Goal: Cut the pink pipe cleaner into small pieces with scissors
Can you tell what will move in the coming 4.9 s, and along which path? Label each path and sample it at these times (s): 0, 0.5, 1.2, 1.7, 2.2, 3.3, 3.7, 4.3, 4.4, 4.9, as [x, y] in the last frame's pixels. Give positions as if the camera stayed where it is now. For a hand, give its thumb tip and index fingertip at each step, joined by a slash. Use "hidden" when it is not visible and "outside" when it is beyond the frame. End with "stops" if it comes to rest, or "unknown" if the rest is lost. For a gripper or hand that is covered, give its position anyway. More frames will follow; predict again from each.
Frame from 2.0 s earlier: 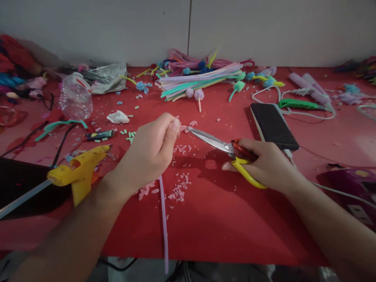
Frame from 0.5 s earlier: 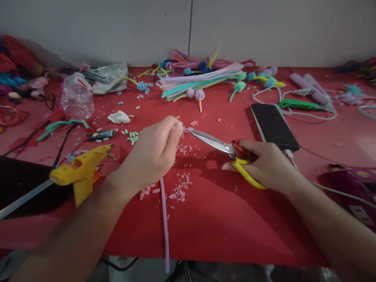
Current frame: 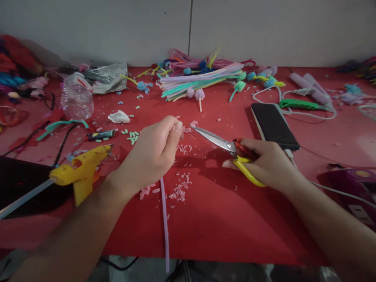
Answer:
scissors with yellow and red handles: [231, 146] [230, 149] [232, 149] [231, 147] [233, 144] [241, 137] [242, 135] [238, 134] [240, 134] [244, 132]
short pink pipe cleaner piece: hidden hidden hidden hidden hidden [182, 119] [185, 116] [210, 154] stops
right hand: [217, 162]/[251, 160] [217, 164]/[251, 160] [219, 165]/[249, 161] [217, 162]/[251, 160] [217, 161]/[250, 157] [224, 151]/[259, 154] [224, 150]/[261, 154] [210, 160]/[233, 156] stops

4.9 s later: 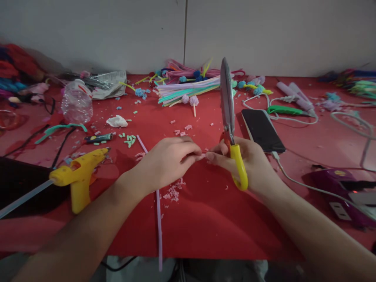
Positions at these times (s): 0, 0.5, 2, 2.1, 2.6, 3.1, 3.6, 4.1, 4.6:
scissors with yellow and red handles: [231, 136] [228, 138] [223, 149] stops
short pink pipe cleaner piece: [203, 156] [202, 157] [179, 134] stops
left hand: [198, 155]/[201, 157] [198, 155]/[200, 158] [176, 133]/[176, 137] stops
right hand: [202, 160]/[225, 155] [203, 162]/[222, 157] [209, 162]/[239, 163] stops

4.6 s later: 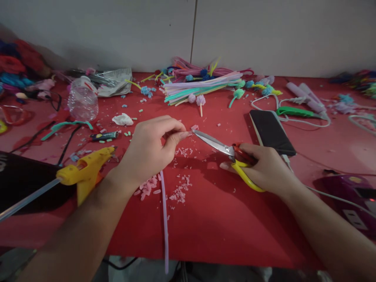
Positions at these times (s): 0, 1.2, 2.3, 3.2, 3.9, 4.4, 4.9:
left hand: [185, 132]/[184, 138] [183, 133]/[184, 139] [184, 132]/[179, 145] [184, 133]/[181, 146] [183, 134]/[182, 144] stops

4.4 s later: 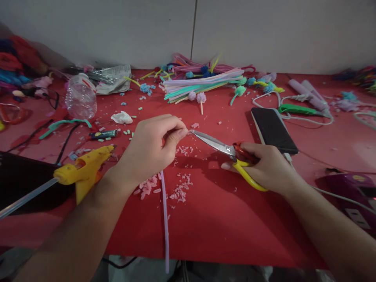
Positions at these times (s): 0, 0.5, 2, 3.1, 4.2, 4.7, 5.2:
left hand: [182, 131]/[183, 139] [183, 131]/[184, 140] [185, 131]/[182, 143] [186, 131]/[178, 146] [186, 130]/[179, 146] [187, 129]/[181, 145] [188, 129]/[181, 145]

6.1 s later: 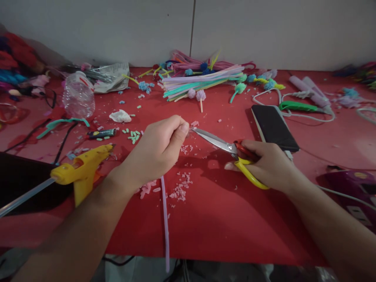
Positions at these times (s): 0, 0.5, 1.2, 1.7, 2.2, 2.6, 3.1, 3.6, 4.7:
left hand: [188, 126]/[181, 142] [186, 125]/[182, 140] [186, 124]/[181, 141] [186, 124]/[181, 142] [186, 125]/[181, 142] [187, 124]/[180, 142] [187, 124]/[179, 142] [188, 124]/[181, 143] [144, 157]/[131, 164]

